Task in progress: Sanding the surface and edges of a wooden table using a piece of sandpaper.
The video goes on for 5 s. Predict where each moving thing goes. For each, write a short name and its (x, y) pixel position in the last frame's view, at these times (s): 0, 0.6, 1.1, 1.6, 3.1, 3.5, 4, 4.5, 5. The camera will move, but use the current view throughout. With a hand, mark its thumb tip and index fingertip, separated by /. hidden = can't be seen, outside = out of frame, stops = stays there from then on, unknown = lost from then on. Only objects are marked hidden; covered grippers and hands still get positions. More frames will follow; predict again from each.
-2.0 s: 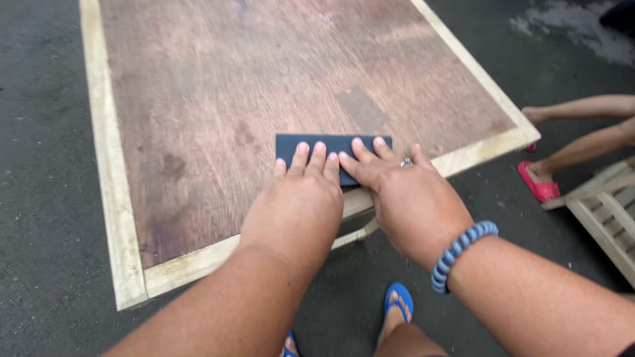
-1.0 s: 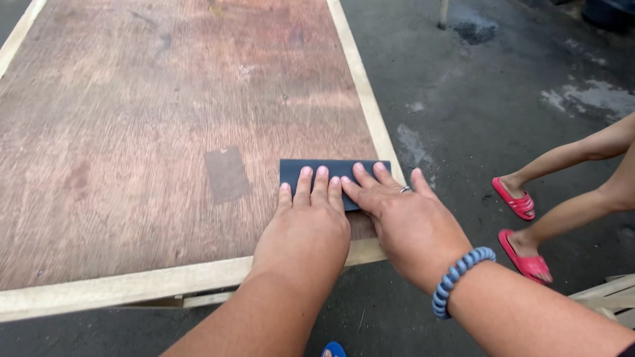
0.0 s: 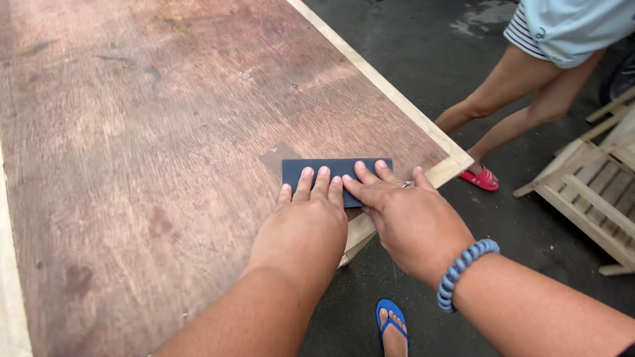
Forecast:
dark gray folded sandpaper: (337, 178) (253, 192) (264, 156) (350, 110) (248, 220) (282, 154) (322, 90) (278, 108) (151, 193)
left hand: (327, 224)/(334, 174) (246, 240)/(249, 188) (258, 200)/(260, 155) (344, 138)/(342, 110) (247, 267)/(246, 211) (278, 189)/(280, 151) (313, 115)/(318, 87) (269, 141)/(273, 109) (144, 242)/(145, 193)
right hand: (374, 209)/(345, 178) (295, 221)/(262, 187) (304, 175)/(273, 155) (385, 127)/(353, 110) (293, 246)/(257, 215) (325, 176)/(291, 154) (351, 106)/(327, 92) (307, 128)/(285, 110) (202, 208)/(166, 187)

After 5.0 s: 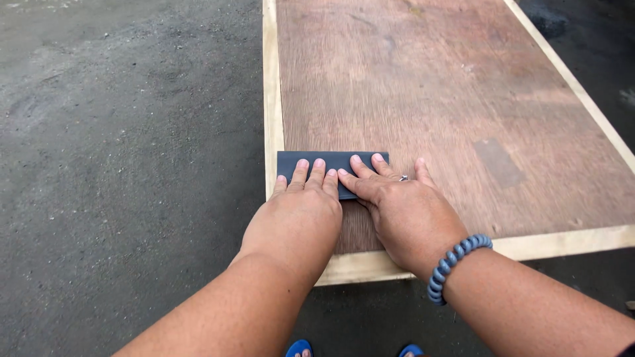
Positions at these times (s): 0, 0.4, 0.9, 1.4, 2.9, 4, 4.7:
dark gray folded sandpaper: (333, 172) (370, 181) (379, 182) (327, 150) (281, 88) (263, 62) outside
left hand: (318, 210)/(326, 170) (357, 221)/(363, 177) (360, 215)/(370, 177) (305, 178)/(323, 150) (250, 95)/(273, 83) (238, 57)/(263, 63) outside
right hand: (372, 197)/(341, 170) (412, 208)/(378, 179) (422, 215)/(386, 182) (353, 189)/(335, 152) (267, 123)/(281, 91) (237, 88)/(261, 72) (209, 5)/outside

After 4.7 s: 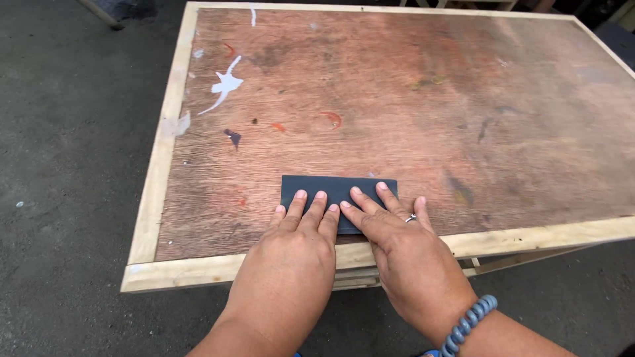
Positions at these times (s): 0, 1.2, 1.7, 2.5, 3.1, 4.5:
dark gray folded sandpaper: (339, 201) (457, 164) (335, 191) (431, 186) (456, 189) (461, 183)
left hand: (318, 245)/(330, 201) (447, 190)/(450, 167) (321, 232)/(325, 196) (423, 221)/(422, 191) (452, 220)/(447, 194) (441, 211)/(448, 188)
right hand: (372, 238)/(339, 202) (482, 194)/(461, 173) (353, 227)/(338, 192) (458, 221)/(434, 191) (476, 224)/(458, 195) (480, 212)/(464, 186)

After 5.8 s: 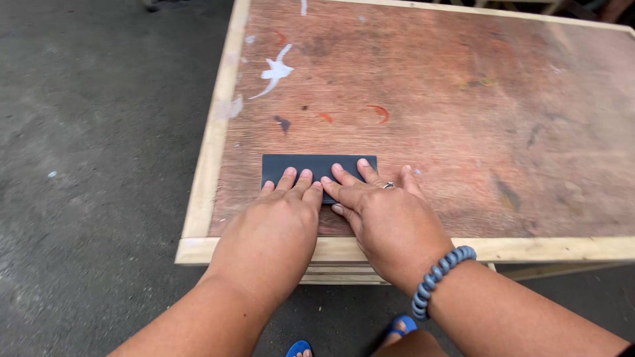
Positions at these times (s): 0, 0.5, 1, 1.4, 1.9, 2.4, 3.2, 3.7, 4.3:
dark gray folded sandpaper: (320, 178) (444, 151) (463, 101) (458, 95) (392, 113) (365, 120) (459, 111) (468, 118) (469, 120)
left hand: (302, 215)/(313, 180) (427, 174)/(433, 154) (458, 119)/(457, 104) (446, 114)/(448, 98) (378, 134)/(386, 115) (349, 143)/(358, 124) (454, 128)/(455, 105) (458, 138)/(458, 116) (461, 138)/(462, 116)
right hand: (342, 211)/(324, 180) (464, 179)/(447, 154) (480, 124)/(464, 108) (475, 115)/(463, 97) (408, 136)/(397, 114) (381, 146)/(371, 123) (486, 130)/(460, 113) (476, 144)/(470, 114) (495, 145)/(471, 112)

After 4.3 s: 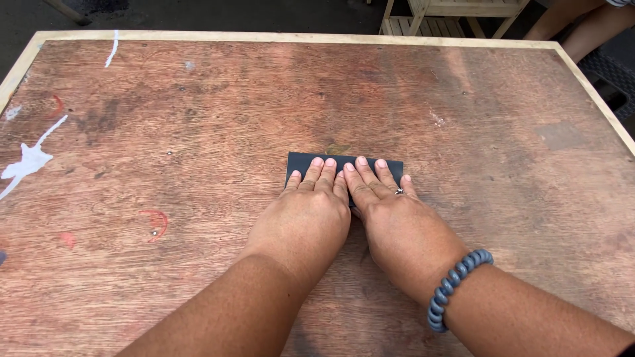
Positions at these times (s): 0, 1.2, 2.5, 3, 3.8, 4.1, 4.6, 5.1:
dark gray folded sandpaper: (344, 178) (260, 215) (313, 189) (384, 183) (206, 217) (132, 221) (143, 267) outside
left hand: (331, 206)/(338, 170) (230, 245)/(262, 203) (296, 228)/(311, 185) (378, 214)/(378, 184) (180, 257)/(196, 236) (99, 264)/(113, 251) (121, 322)/(126, 304) outside
right hand: (380, 214)/(349, 166) (263, 265)/(268, 212) (347, 223)/(323, 195) (421, 223)/(390, 188) (221, 267)/(219, 223) (151, 272)/(147, 225) (174, 310)/(157, 267) outside/(319, 353)

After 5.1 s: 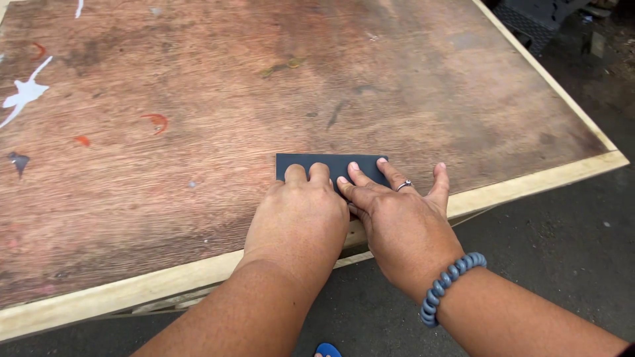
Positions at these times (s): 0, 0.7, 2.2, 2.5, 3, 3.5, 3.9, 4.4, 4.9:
dark gray folded sandpaper: (333, 176) (216, 152) (322, 196) (346, 194) (298, 122) (260, 82) (261, 96) (305, 172) (313, 195)
left hand: (328, 216)/(318, 207) (202, 182)/(200, 183) (320, 243)/(311, 235) (335, 229)/(327, 223) (283, 137)/(277, 142) (239, 107)/(242, 103) (250, 120)/(242, 124) (294, 222)/(289, 214) (302, 240)/(295, 234)
right hand: (364, 209)/(337, 180) (241, 180)/(226, 158) (358, 227)/(328, 200) (374, 228)/(346, 195) (327, 151)/(300, 128) (285, 107)/(266, 92) (293, 120)/(266, 106) (343, 194)/(308, 179) (351, 223)/(315, 197)

